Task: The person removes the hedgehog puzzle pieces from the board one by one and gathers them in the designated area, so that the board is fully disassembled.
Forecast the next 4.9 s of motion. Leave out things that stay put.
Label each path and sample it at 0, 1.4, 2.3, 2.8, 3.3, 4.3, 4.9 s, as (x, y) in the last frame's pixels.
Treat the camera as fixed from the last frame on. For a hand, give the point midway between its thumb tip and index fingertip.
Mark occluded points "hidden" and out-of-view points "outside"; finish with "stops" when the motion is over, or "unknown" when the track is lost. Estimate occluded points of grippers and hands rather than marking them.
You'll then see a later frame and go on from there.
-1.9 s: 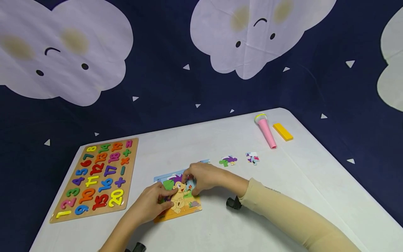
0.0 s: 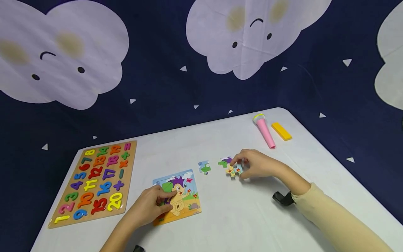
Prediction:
puzzle piece with hedgehog snout and red flower: (234, 172) (257, 176) stops
left hand: (175, 200) (175, 201) (175, 201) (175, 201) (168, 197) (165, 198) (165, 199)
right hand: (236, 173) (260, 178) (259, 179) (259, 179) (250, 171) (202, 181) (191, 187)

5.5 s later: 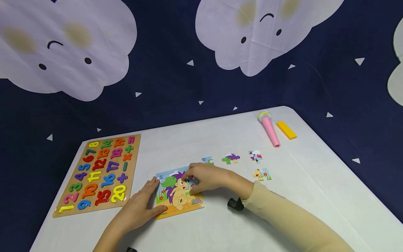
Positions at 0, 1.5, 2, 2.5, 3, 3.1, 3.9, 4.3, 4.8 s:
puzzle piece with hedgehog face and tan chest: (181, 188) (180, 188) (180, 188) (180, 187) (181, 186) (182, 185) (202, 180) (214, 177) (228, 178)
left hand: (165, 194) (166, 194) (168, 202) (168, 202) unknown
right hand: (186, 188) (180, 189) (179, 189) (179, 188) (181, 186) (182, 186) (204, 179) (217, 176) (230, 177)

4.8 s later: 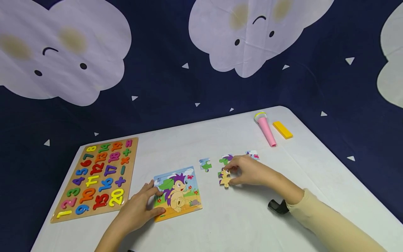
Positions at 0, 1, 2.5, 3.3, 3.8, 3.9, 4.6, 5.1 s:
puzzle piece with hedgehog face and tan chest: (225, 178) (235, 178) stops
right hand: (227, 178) (238, 177) (238, 177) (222, 171) (205, 174) (202, 175) (178, 187) (170, 193)

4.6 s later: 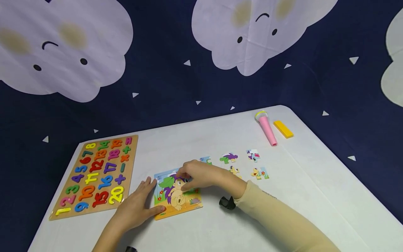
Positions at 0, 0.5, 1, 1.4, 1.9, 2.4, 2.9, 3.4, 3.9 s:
right hand: (179, 185) (170, 192) (169, 195) (170, 195) (169, 195) (169, 196) (168, 196) (169, 196) (171, 193)

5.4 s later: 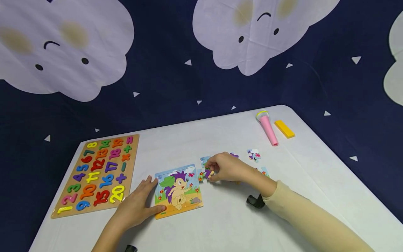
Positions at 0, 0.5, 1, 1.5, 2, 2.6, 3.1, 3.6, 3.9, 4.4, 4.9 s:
right hand: (209, 177) (215, 181) (216, 181) (215, 182) (215, 182) (213, 181) (203, 187) (194, 195) stops

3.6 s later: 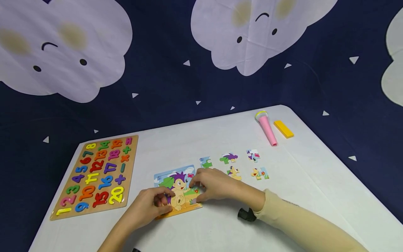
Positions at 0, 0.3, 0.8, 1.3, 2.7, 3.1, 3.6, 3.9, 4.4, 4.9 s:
orange and green corner puzzle piece with gray rock: (193, 199) (193, 199) (193, 198) (192, 198) (192, 198) (196, 196) (211, 189) (224, 186) (242, 184) (260, 189)
right hand: (193, 196) (191, 198) (192, 198) (192, 198) (193, 200) (197, 195) (213, 188) (227, 185) (245, 184) (262, 189)

